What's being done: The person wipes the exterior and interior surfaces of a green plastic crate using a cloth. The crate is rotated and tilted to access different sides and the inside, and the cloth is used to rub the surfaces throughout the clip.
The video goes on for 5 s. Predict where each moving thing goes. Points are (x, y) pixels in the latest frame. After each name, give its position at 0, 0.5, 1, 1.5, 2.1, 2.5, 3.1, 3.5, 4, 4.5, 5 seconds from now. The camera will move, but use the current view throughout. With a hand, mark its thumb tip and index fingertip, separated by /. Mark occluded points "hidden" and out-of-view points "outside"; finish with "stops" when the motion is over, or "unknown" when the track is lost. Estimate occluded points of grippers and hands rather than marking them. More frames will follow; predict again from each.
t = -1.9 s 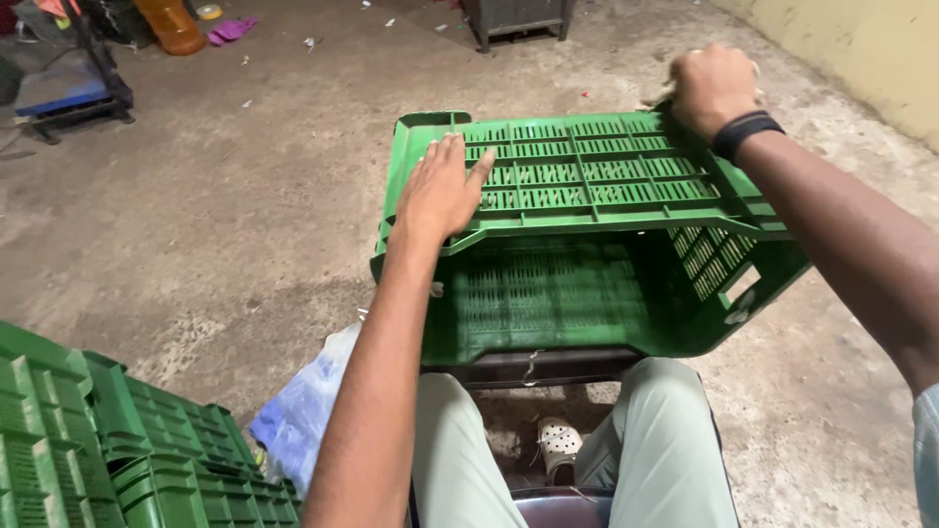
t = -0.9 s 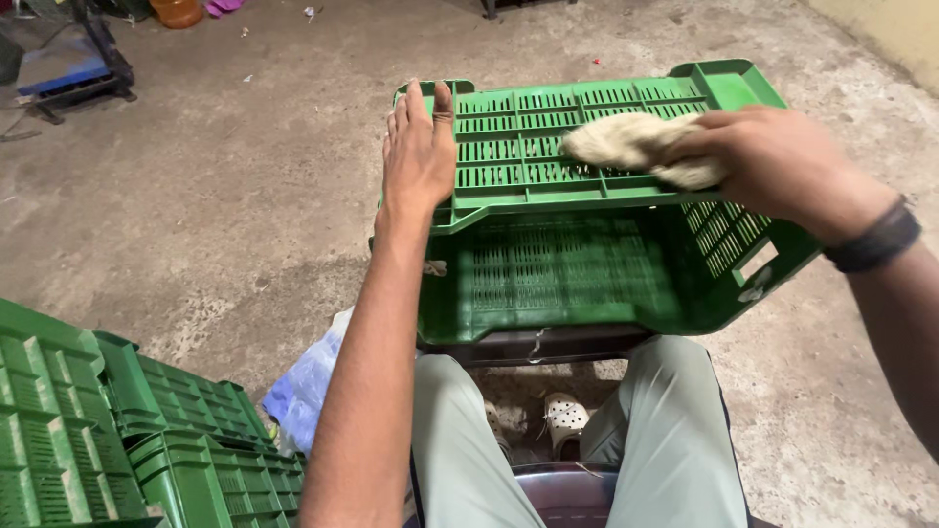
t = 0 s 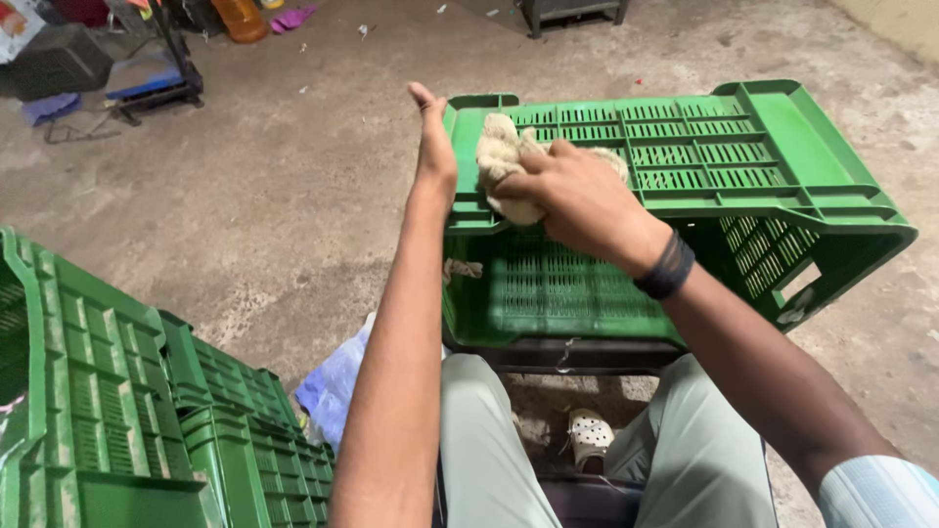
green plastic crate: (646, 220) (646, 215) (656, 210) (635, 212) (651, 219) (644, 214) (648, 210) (627, 211) (623, 211) (627, 207) (623, 216)
beige cloth: (521, 169) (479, 107) (475, 127) (720, 153) (534, 180) (734, 171) (526, 164) (681, 129) (668, 101) (581, 89) (663, 93)
left hand: (413, 89)/(434, 90) (389, 98)/(442, 93) (399, 88)/(457, 87) (423, 89)/(440, 94) (434, 97)/(446, 101) (457, 94)/(468, 104) (450, 93)/(462, 101) (481, 100)/(464, 102) (508, 121)/(471, 107) (496, 124)/(471, 120) (498, 124)/(465, 120)
right hand: (548, 207)/(501, 195) (486, 128)/(484, 127) (495, 142)/(476, 138) (787, 200)/(745, 187) (546, 220)/(497, 188) (772, 202)/(738, 171) (510, 188)/(469, 159) (707, 151)/(678, 129) (603, 94)/(608, 106) (547, 102)/(543, 85) (658, 117)/(649, 97)

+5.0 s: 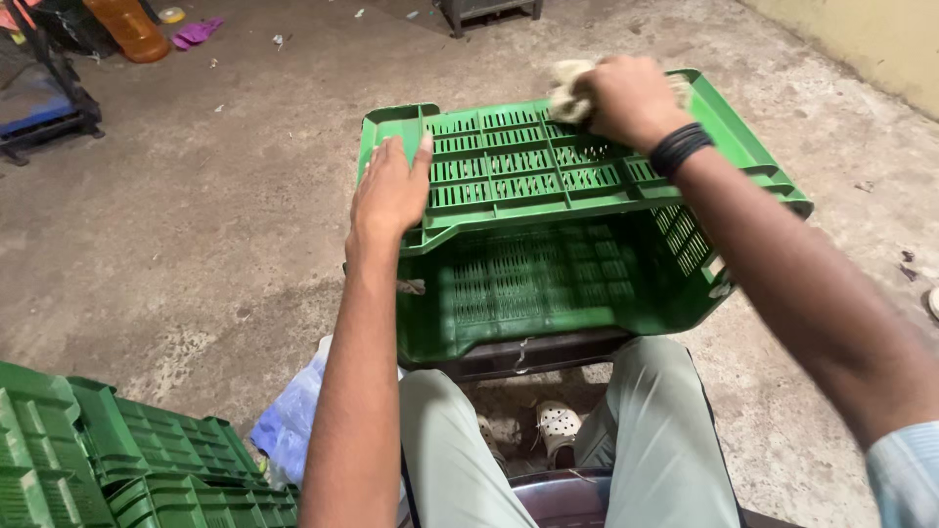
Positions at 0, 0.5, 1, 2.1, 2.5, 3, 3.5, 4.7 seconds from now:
green plastic crate: (565, 217) (587, 214) (584, 213) (587, 212) (586, 213) (576, 212) (565, 213) (583, 212)
beige cloth: (587, 91) (443, 145) (410, 123) (623, 156) (484, 184) (641, 114) (612, 85) (826, 176)
left hand: (428, 140)/(396, 137) (328, 119)/(333, 118) (331, 123)/(332, 116) (379, 118)/(379, 121) (397, 124)/(400, 138) (422, 124)/(400, 130) (428, 130)/(401, 131) (368, 110)/(369, 115)
right hand: (586, 115)/(574, 96) (392, 174)/(376, 148) (397, 144)/(389, 134) (649, 183)/(612, 168) (469, 240)/(436, 223) (676, 161)/(660, 119) (643, 105)/(615, 69) (825, 269)/(799, 234)

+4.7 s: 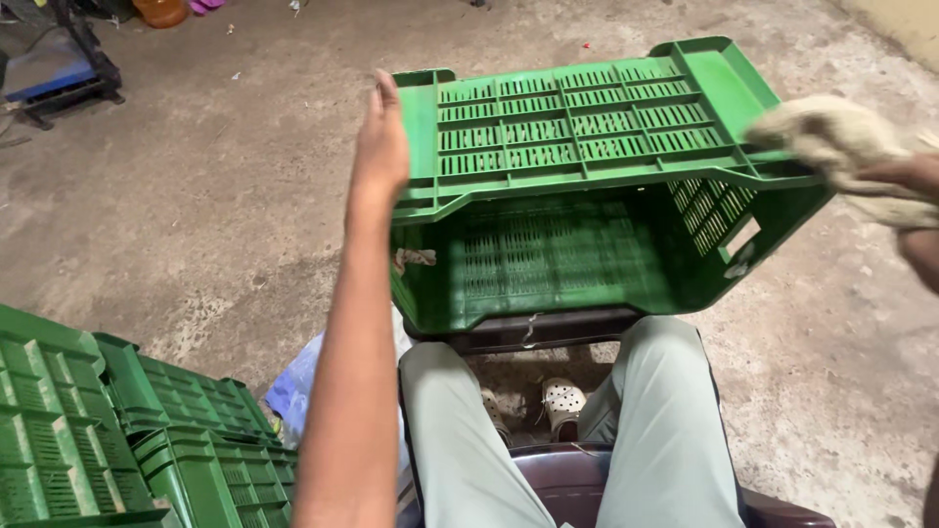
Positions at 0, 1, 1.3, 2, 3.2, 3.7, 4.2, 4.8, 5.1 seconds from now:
green plastic crate: (594, 185) (578, 171) (569, 166) (586, 189) (605, 203) (617, 200) (581, 191) (554, 171) (581, 130)
beige cloth: (851, 154) (751, 241) (793, 157) (819, 211) (722, 169) (765, 156) (741, 142) (900, 99) (831, 89)
left hand: (378, 70)/(380, 78) (374, 238)/(398, 225) (363, 195)/(402, 184) (381, 213)/(399, 190) (629, 48)/(630, 70) (536, 314)/(532, 303) (551, 336)/(544, 303) (561, 285)/(562, 284) (594, 255)/(592, 255)
right hand: (841, 251)/(817, 214) (779, 160)/(751, 158) (760, 123)/(758, 133) (835, 186)/(835, 172) (643, 211)/(688, 150) (735, 205)/(777, 166) (745, 218)/(761, 167) outside (734, 110)/(807, 39)

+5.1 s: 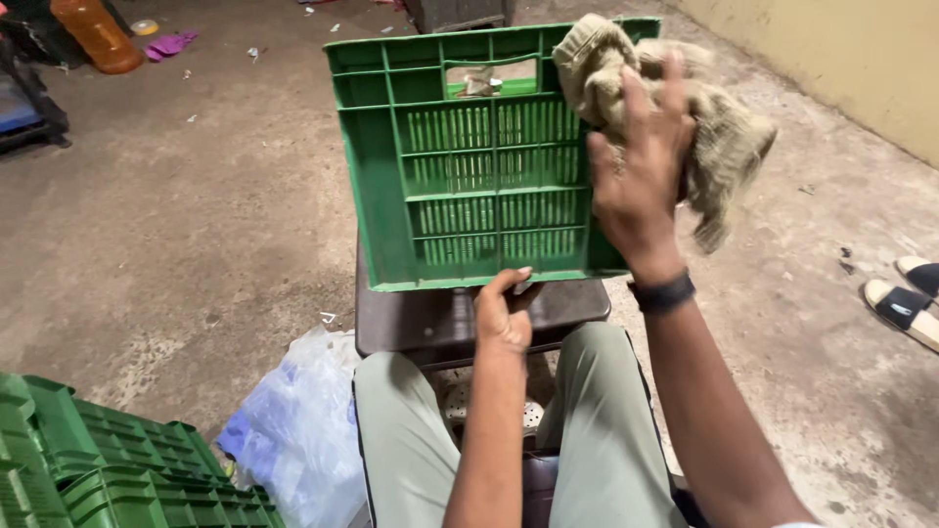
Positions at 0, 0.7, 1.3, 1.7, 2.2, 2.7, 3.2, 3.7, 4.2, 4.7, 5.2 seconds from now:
green plastic crate: (496, 158) (507, 144) (498, 138) (505, 155) (495, 144) (513, 160) (513, 140) (511, 139) (520, 153) (526, 157) (534, 141)
beige cloth: (668, 114) (671, 96) (629, 235) (609, 59) (555, 241) (587, 85) (571, 217) (599, 128) (559, 254) (601, 138) (473, 214)
left hand: (517, 273)/(516, 273) (535, 254)/(535, 253) (522, 253)/(530, 252) (535, 267)/(537, 266) (525, 272)/(531, 256) (539, 276)/(538, 271) (522, 271)/(519, 252) (481, 258)/(508, 234) (480, 258)/(503, 243) (522, 272)/(531, 264) (513, 272)/(516, 255)
right hand: (598, 134)/(643, 75) (639, 129)/(626, 58) (575, 268)/(547, 235) (566, 70)/(561, 14) (531, 274)/(516, 240) (571, 75)/(566, 29) (534, 261)/(519, 238) (607, 138)/(594, 96) (551, 299)/(520, 290) (602, 175)/(587, 114) (451, 279)/(391, 239)

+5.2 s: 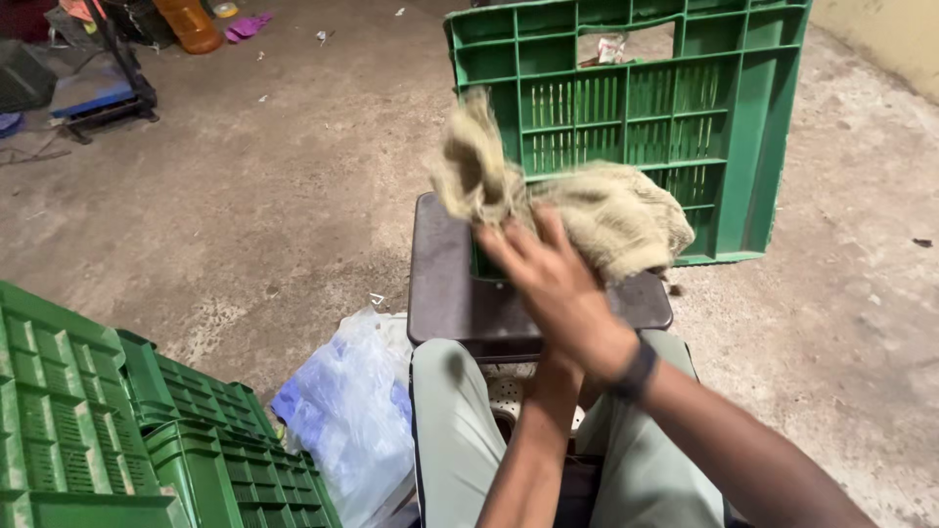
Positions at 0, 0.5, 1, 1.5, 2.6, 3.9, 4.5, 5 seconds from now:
green plastic crate: (624, 129) (621, 134) (629, 143) (611, 140) (646, 169) (631, 161) (598, 175) (593, 176)
beige cloth: (565, 202) (559, 158) (566, 271) (557, 208) (566, 154) (598, 179) (724, 232) (721, 228)
left hand: (588, 265)/(591, 248) (594, 262)/(582, 234) (577, 285)/(567, 276) (565, 259)/(571, 240) (593, 291)/(606, 277) (590, 274)/(606, 273) (571, 286)/(573, 284) (567, 282)/(568, 277)
right hand: (535, 268)/(479, 223) (509, 155)/(460, 135) (531, 309)/(514, 297) (507, 218)/(460, 197) (479, 143)/(471, 99) (477, 127)/(463, 107) (809, 115)/(820, 84) (761, 116)/(760, 94)

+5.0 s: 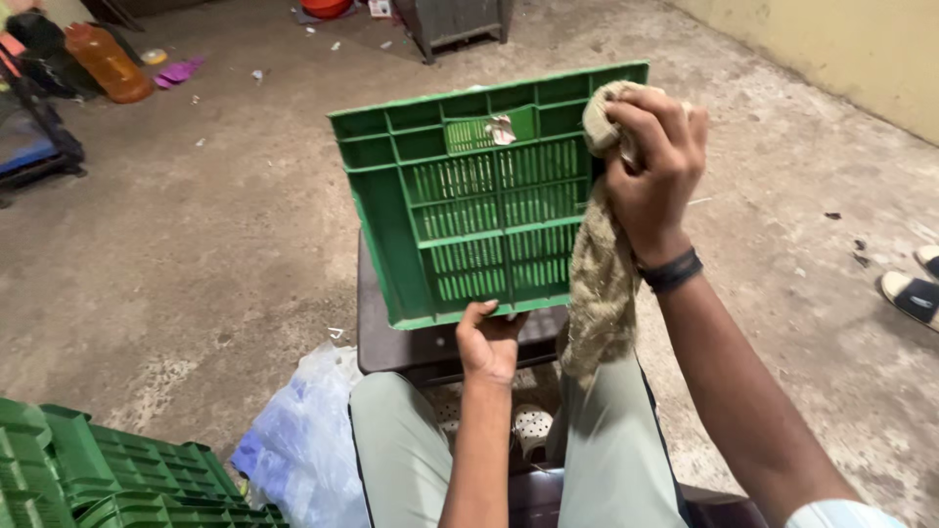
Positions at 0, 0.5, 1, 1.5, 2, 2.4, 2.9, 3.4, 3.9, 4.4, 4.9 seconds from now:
green plastic crate: (499, 199) (503, 198) (498, 196) (499, 189) (501, 189) (501, 194) (500, 201) (493, 184) (483, 194) (486, 182) (495, 173)
beige cloth: (605, 242) (598, 299) (605, 261) (612, 259) (612, 284) (613, 287) (616, 180) (542, 235) (545, 301) (591, 178) (604, 240)
left hand: (489, 304)/(489, 298) (488, 299)/(494, 283) (488, 300)/(494, 286) (495, 300)/(497, 282) (497, 300)/(500, 284) (495, 300)/(500, 284) (485, 296)/(498, 281) (459, 290)/(479, 267) (465, 296)/(485, 284) (478, 301)/(486, 294) (477, 290)/(490, 273)
right hand: (622, 137)/(614, 119) (621, 277)/(613, 258) (607, 224)/(606, 184) (612, 187)/(619, 135) (610, 228)/(624, 191) (614, 233)/(616, 199) (782, 2)/outside (554, 242)/(583, 173) (608, 316)/(598, 286) (613, 146)/(613, 119) (622, 239)/(626, 216)

